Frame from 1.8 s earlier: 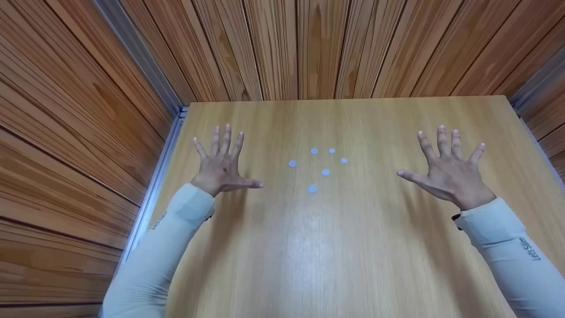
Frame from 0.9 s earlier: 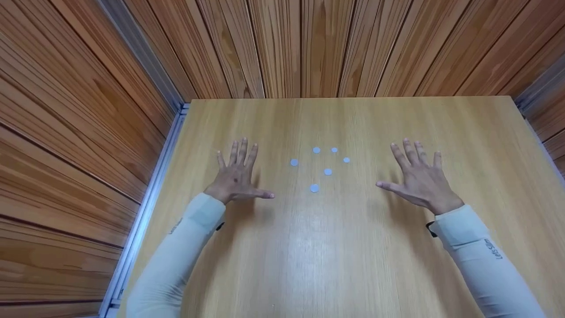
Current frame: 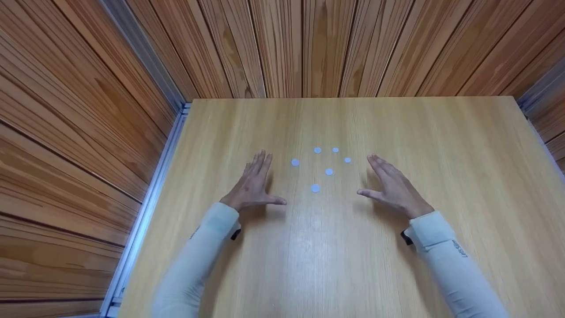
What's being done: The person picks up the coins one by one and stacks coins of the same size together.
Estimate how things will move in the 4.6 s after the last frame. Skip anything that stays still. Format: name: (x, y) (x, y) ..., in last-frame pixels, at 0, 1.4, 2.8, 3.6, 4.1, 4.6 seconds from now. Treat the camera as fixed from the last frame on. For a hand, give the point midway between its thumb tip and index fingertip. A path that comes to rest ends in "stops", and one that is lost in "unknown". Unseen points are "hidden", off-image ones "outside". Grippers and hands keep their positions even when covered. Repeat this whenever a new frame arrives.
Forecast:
left hand: (282, 178) (303, 184) (317, 187) (318, 188) (318, 189) (314, 195)
right hand: (368, 176) (340, 182) (326, 185) (322, 188) (321, 189) (316, 196)

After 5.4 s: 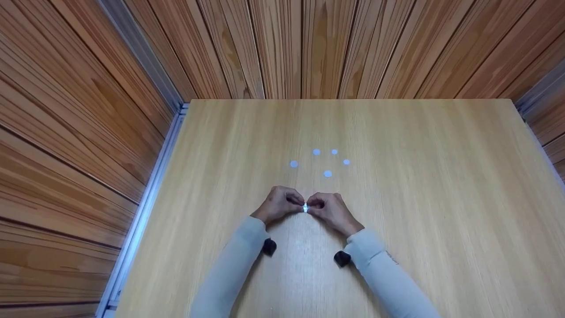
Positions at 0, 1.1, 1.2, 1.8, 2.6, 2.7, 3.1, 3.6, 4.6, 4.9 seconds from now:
left hand: (309, 207) (297, 178) (297, 177) (296, 167) (299, 165) (299, 165) (299, 166) (299, 167) (298, 173) (297, 176)

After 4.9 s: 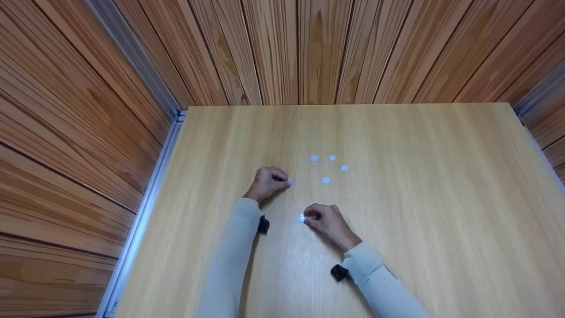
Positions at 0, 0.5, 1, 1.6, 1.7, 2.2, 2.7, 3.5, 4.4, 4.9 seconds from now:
large silver coin: (289, 182) (286, 186) (286, 191) (288, 200) (288, 202) (292, 210) (296, 215) (298, 217) stops
left hand: (294, 183) (291, 187) (290, 191) (291, 200) (292, 202) (295, 210) (299, 213) (301, 215) stops

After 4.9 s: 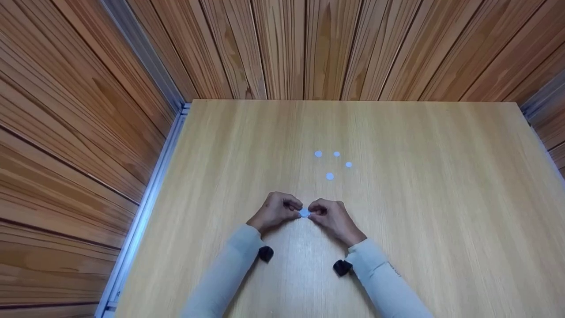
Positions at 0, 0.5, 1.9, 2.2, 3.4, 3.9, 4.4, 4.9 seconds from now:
right hand: (312, 214) (313, 214) (313, 214) (313, 214) (327, 195) (331, 186) (334, 169) (327, 158)

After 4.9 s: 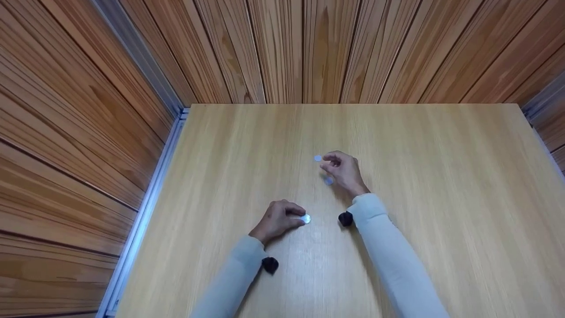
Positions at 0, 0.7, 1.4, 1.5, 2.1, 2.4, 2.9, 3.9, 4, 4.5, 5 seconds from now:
medium silver coin: (318, 158) (318, 158) (318, 158) (318, 158) (318, 159) (317, 161) (315, 168) (314, 185) (315, 186) (320, 199) (326, 213)
right hand: (327, 162) (323, 159) (322, 159) (322, 158) (321, 159) (321, 161) (319, 168) (318, 183) (319, 186) (325, 199) (329, 213)

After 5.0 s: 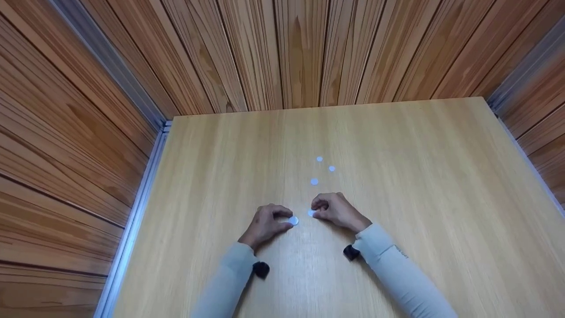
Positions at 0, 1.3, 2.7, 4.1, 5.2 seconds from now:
left hand: (297, 219) (299, 220) (312, 220) stops
right hand: (316, 212) (316, 220) (315, 222) (323, 198) (317, 181)

